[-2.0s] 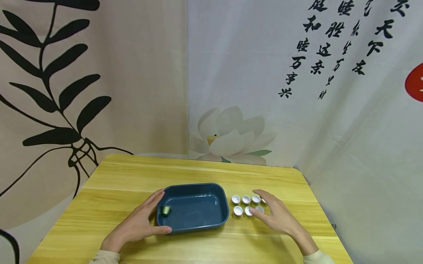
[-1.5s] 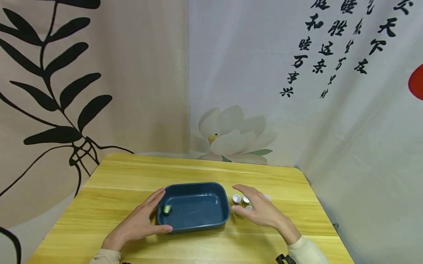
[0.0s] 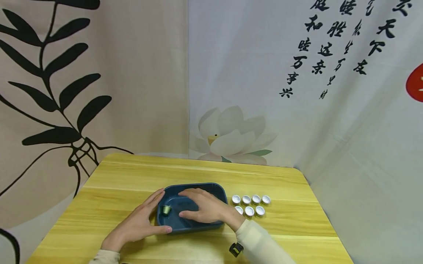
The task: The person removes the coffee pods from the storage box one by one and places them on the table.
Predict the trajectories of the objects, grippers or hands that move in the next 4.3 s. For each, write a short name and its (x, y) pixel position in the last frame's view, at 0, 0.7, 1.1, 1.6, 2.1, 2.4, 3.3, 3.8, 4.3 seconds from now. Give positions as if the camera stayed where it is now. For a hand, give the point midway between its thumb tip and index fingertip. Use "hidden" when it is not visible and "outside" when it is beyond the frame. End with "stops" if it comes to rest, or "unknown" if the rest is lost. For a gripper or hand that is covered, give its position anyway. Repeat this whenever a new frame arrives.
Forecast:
green coffee pod with white lid: (167, 210) (167, 210) (167, 210) (168, 213) (169, 216) (169, 214) (178, 207) (183, 207) (189, 205)
right hand: (176, 202) (164, 207) (161, 210) (161, 214) (164, 218) (164, 216) (173, 207) (178, 208) (183, 205)

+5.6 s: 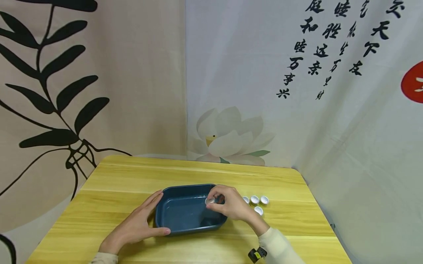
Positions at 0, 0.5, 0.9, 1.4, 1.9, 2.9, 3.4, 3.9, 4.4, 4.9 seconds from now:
green coffee pod with white lid: (211, 201) (223, 203) (236, 205) (249, 206) (262, 208) (271, 209) stops
right hand: (203, 204) (216, 205) (228, 206) (241, 207) (254, 208) (263, 209) stops

